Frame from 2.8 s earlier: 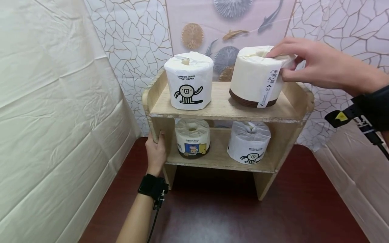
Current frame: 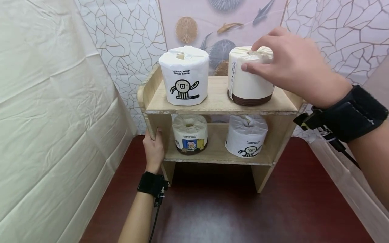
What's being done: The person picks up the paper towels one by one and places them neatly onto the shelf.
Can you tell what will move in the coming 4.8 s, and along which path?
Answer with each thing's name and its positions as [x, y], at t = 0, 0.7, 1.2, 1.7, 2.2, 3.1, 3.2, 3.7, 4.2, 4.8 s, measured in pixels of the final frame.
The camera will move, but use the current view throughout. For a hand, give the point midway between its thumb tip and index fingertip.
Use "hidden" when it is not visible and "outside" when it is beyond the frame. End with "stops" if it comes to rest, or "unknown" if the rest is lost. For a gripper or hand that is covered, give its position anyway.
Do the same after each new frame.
cream paper roll with brown band: [250, 76] [250, 76] [250, 76] [254, 76] [254, 76] [253, 69] [254, 67] [256, 64] [252, 66] [250, 69]
right hand: [254, 59] [276, 50] [275, 60] [272, 62] [270, 63] [268, 58] [269, 57] [270, 51] [262, 52] [256, 54]

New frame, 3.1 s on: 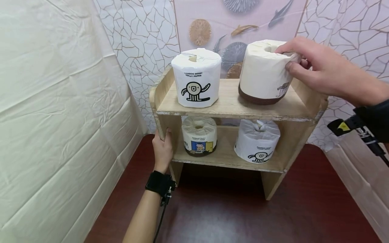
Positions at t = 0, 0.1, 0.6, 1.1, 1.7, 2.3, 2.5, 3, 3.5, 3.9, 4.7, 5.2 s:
right hand: [283, 62] [285, 60] [286, 54] [278, 55] [271, 57] [269, 64] [270, 67] [267, 69] [263, 72] [264, 70] [267, 68] [278, 89]

